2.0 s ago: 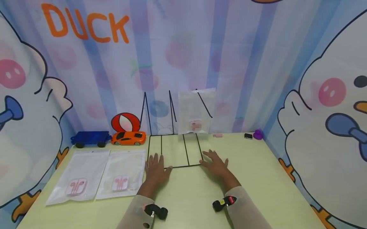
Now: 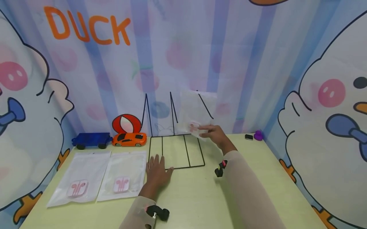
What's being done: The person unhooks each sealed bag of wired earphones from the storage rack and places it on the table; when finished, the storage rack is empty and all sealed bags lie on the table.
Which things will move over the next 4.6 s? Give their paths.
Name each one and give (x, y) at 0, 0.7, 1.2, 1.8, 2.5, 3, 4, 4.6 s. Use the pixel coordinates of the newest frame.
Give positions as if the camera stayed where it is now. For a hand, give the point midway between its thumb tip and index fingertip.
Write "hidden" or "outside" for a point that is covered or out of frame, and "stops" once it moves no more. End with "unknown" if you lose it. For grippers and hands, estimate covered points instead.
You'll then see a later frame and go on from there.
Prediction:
sealed bag of pink earphones: (198, 115) (198, 117) (201, 121) (205, 130) (209, 138) (210, 141) (212, 149) (220, 155)
right hand: (197, 130) (199, 132) (203, 138) (207, 147) (211, 156) (212, 159) (216, 165) (225, 163)

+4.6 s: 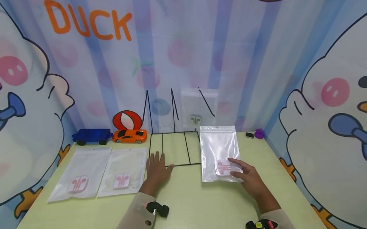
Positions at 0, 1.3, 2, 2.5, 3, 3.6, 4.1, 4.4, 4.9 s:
sealed bag of pink earphones: (220, 153) (225, 163) (224, 165) (226, 166) (223, 166) stops
right hand: (225, 161) (229, 166) (229, 168) (233, 169) (233, 167) (226, 154) (216, 140) (215, 133) (210, 126)

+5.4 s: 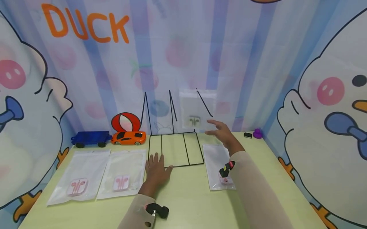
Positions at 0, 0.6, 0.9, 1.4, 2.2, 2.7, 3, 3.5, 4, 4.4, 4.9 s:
sealed bag of black earphones: (197, 111) (198, 112) (198, 113) (199, 114) (200, 115) (202, 120) (204, 124) (207, 130) (208, 134) (210, 139) (212, 143)
right hand: (204, 125) (200, 129) (201, 129) (203, 131) (202, 132) (205, 137) (207, 141) (211, 147) (213, 152) (215, 158) (216, 161)

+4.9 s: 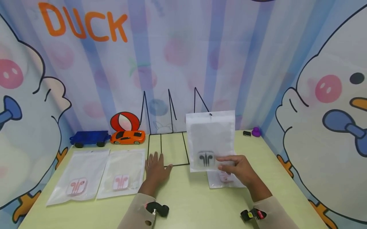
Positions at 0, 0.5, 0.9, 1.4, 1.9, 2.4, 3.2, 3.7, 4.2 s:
sealed bag of black earphones: (211, 141) (212, 143) (214, 149) (219, 153) (234, 152) (245, 156) (256, 158) (256, 163) hidden
right hand: (215, 160) (216, 163) (219, 166) (228, 164) (240, 162) (251, 161) (260, 163) (259, 167) unknown

